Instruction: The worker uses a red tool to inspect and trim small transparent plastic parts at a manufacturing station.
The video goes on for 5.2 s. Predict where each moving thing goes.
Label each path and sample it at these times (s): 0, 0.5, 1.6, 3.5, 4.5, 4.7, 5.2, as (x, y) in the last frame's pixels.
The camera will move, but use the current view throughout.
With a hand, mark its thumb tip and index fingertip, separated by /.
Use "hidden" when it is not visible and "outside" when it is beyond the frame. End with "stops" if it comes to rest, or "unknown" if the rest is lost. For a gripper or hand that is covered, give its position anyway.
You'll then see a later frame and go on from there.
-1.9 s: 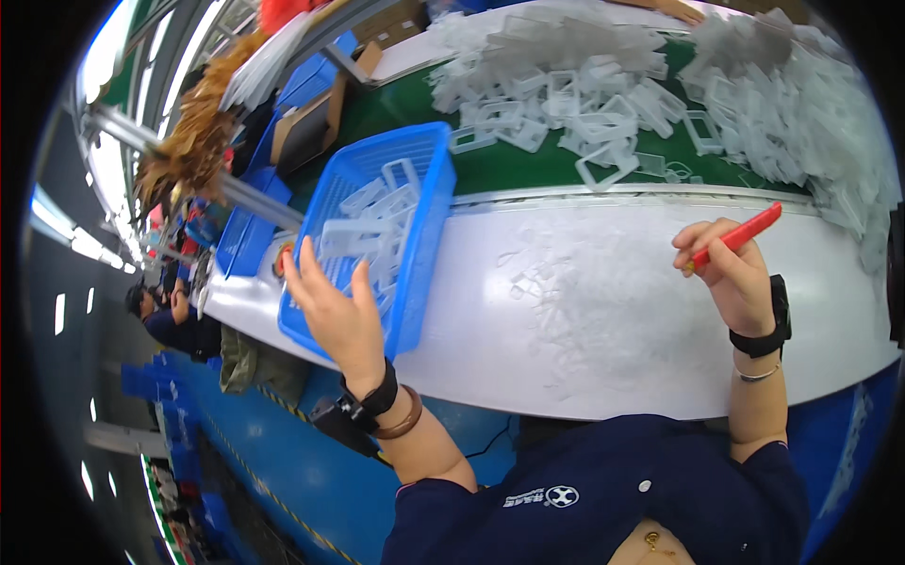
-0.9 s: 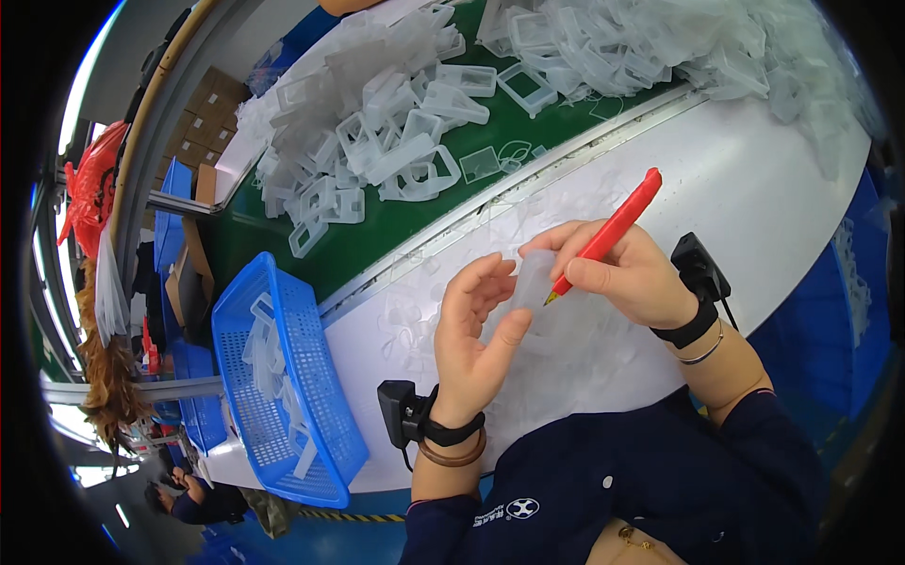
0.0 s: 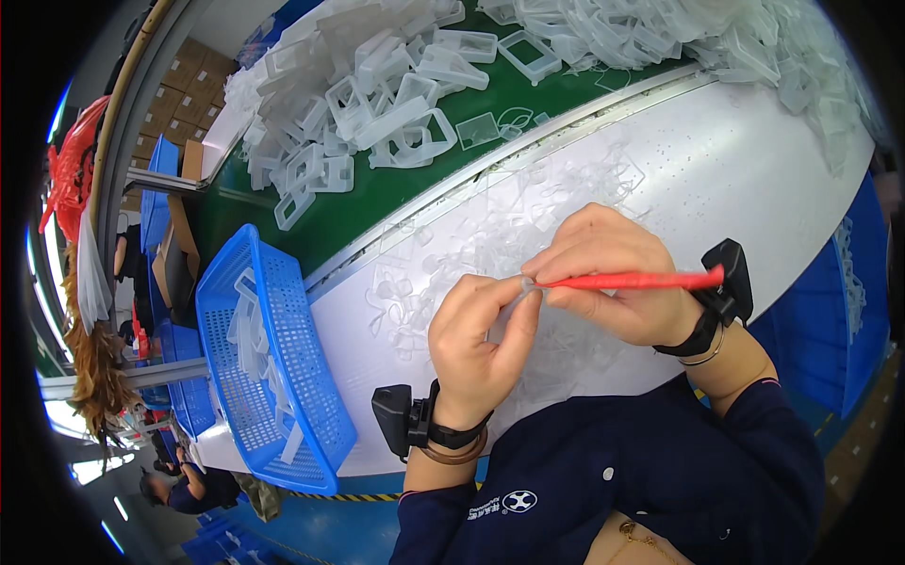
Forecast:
red craft knife: (629, 281) (663, 196) (647, 324) (627, 411) (633, 275) (614, 239) (586, 301)
translucent plastic case: (512, 305) (521, 285) (523, 268) (486, 281) (519, 337) (529, 342) (479, 410)
left hand: (528, 297)/(523, 280) (507, 296)/(506, 268) (540, 330)/(533, 322) (520, 347)/(523, 354) (539, 328)/(505, 307) (507, 339)/(478, 282) (422, 348)/(398, 300)
right hand: (550, 300)/(548, 278) (596, 223)/(596, 204) (578, 345)/(586, 331) (564, 373)/(568, 351) (587, 336)/(573, 325) (609, 250)/(590, 278) (575, 321)/(561, 341)

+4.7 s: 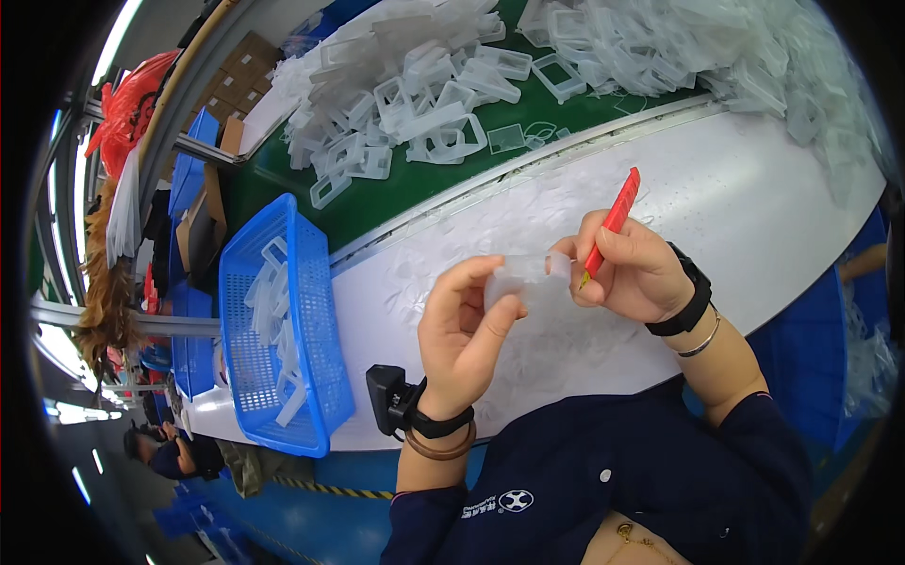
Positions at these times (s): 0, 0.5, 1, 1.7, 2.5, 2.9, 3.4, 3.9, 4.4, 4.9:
red craft knife: (611, 226) (584, 277) (619, 208) (674, 216) (607, 257) (621, 237) (635, 217) (630, 263) (677, 243) (627, 208)
translucent plastic case: (530, 287) (489, 314) hidden hidden hidden hidden hidden hidden hidden hidden
translucent plastic case: (430, 121) (430, 121) (430, 121) (503, 180) (555, 239) (544, 256) (543, 267) (535, 281) (561, 277) (563, 282)
left hand: (513, 305)/(495, 252) (439, 300)/(424, 260) (308, 243)/(290, 229) (459, 199)/(446, 164) (534, 285)/(527, 227) (528, 279)/(519, 270) (539, 293)/(526, 246) (539, 296)/(518, 253) (554, 317)/(542, 267) (523, 288)/(533, 269)
right hand: (605, 235)/(588, 257) (573, 293)/(560, 312) (590, 223)/(576, 234) (618, 224)/(609, 218) (580, 310)/(581, 312) (591, 286)/(584, 292) (588, 244)/(582, 242) (565, 286)/(568, 270) (614, 203)/(629, 184) (590, 230)/(581, 239)

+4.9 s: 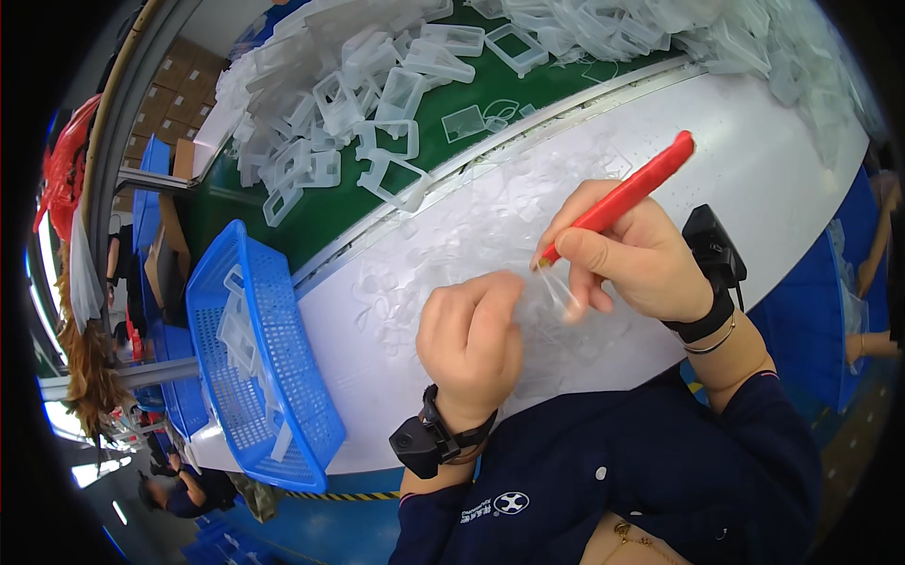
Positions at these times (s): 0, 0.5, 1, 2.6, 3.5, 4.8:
red craft knife: (615, 202) (641, 225) (606, 265) (581, 288) (612, 207) (630, 265)
translucent plastic case: (544, 297) (485, 295) (491, 312) (477, 276) (250, 460) hidden
translucent plastic case: (394, 181) (394, 181) (394, 181) (394, 181) (394, 181) (507, 295)
left hand: (499, 298)/(507, 279) (490, 298)/(468, 256) (514, 306)/(505, 283) (470, 352)/(449, 340) (307, 326)/(288, 306) (526, 294)/(523, 273)
right hand: (572, 233)/(562, 243) (565, 251)/(562, 239) (531, 300)/(529, 284) (538, 291)/(548, 276) (568, 237)/(563, 241) (555, 290)/(551, 264)

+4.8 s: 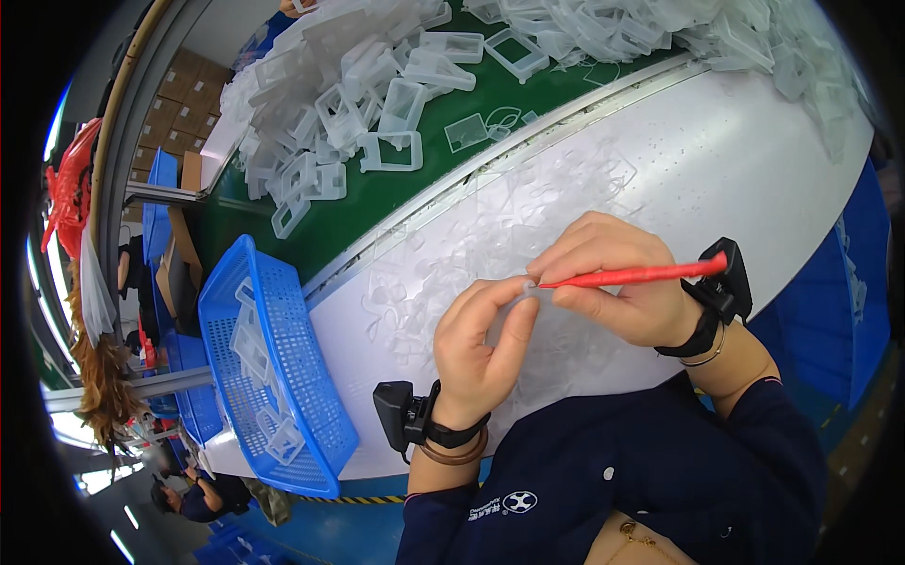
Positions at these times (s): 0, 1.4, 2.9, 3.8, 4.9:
red craft knife: (632, 275) (613, 242) (643, 214) (626, 265) (574, 260)
translucent plastic case: (512, 304) (485, 276) hidden hidden hidden
translucent plastic case: (392, 151) (392, 151) (375, 157) (512, 300) (466, 268)
left hand: (529, 304)/(526, 283) (425, 302)/(402, 260) (364, 154)/(345, 149) (524, 298)/(516, 274) (426, 256)/(420, 218)
right hand: (556, 301)/(552, 276) (582, 284)/(574, 292) (587, 241)/(583, 240) (552, 294)/(549, 272) (563, 281)/(549, 302)

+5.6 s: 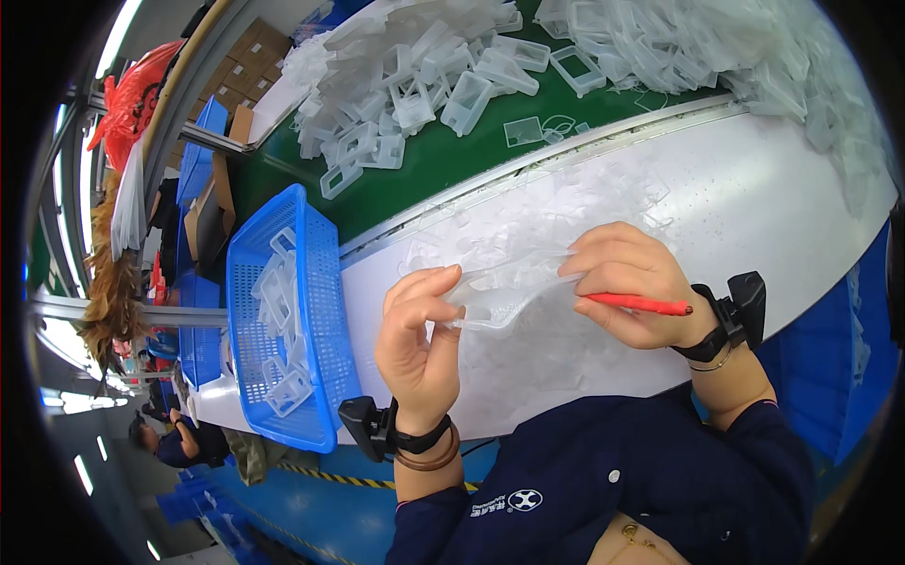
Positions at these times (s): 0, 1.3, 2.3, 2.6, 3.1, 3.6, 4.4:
red craft knife: (635, 302) (685, 208) (663, 248) (637, 280) (696, 167) (653, 250) (729, 181)
translucent plastic case: (465, 103) (487, 121) (559, 223) (556, 217) (471, 257) (553, 262) (561, 281)
left hand: (462, 314)/(451, 312) (472, 147)/(446, 132) (556, 253)/(510, 218) (551, 253)/(515, 213) (436, 276)/(403, 232) (558, 291)/(533, 232) (564, 296)/(555, 253)
right hand: (581, 303)/(589, 294) (635, 215)/(629, 212) (599, 253)/(603, 242) (590, 243)/(596, 228) (657, 187)/(654, 189) (587, 274)/(581, 260) (666, 177)/(673, 163)

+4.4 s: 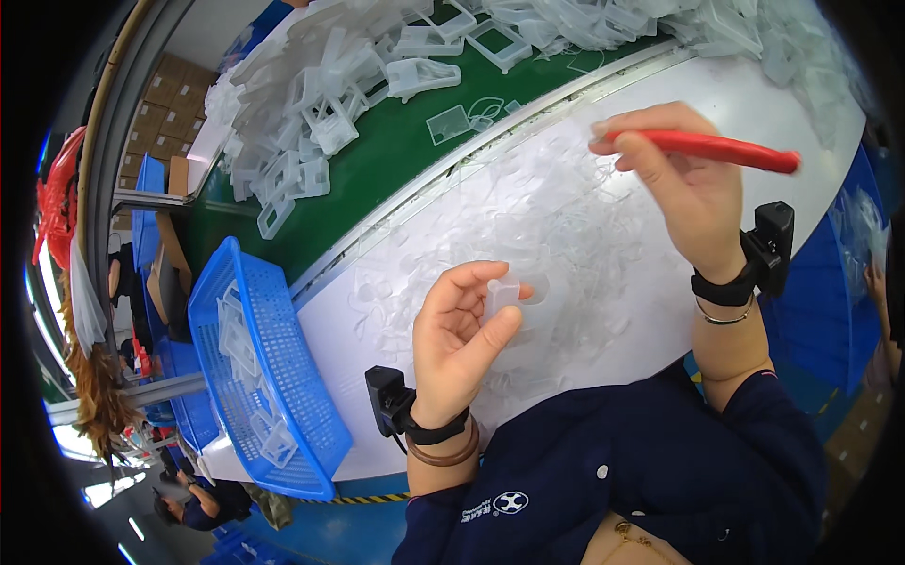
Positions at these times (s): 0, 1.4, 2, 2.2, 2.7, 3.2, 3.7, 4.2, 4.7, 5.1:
red craft knife: (697, 147) (584, 351) (574, 296) (477, 380) (621, 390) (559, 395) (643, 176) (594, 198) (641, 243) (637, 240)
translucent plastic case: (515, 294) (500, 306) (484, 358) (442, 411) (479, 389) (254, 442) hidden hidden hidden hidden
translucent plastic case: (311, 177) (311, 177) (311, 177) (311, 177) (311, 177) (311, 177) (309, 163) (336, 209) (521, 261) (523, 270)
left hand: (520, 314)/(501, 265) (509, 297)/(501, 277) (460, 381)/(421, 371) (360, 471)/(329, 466) (409, 438)/(420, 448) (270, 460)/(255, 463) (319, 183)/(317, 157) (327, 213)/(308, 195) (522, 297)/(490, 225) (526, 305)/(494, 230)
right hand: (617, 154)/(624, 135) (539, 305)/(526, 288) (554, 391)/(549, 376) (500, 444)/(494, 414) (574, 356)/(584, 346) (491, 441)/(489, 433) (583, 199)/(580, 194) (548, 230)/(545, 221) (570, 279)/(563, 261) (564, 274)/(558, 258)

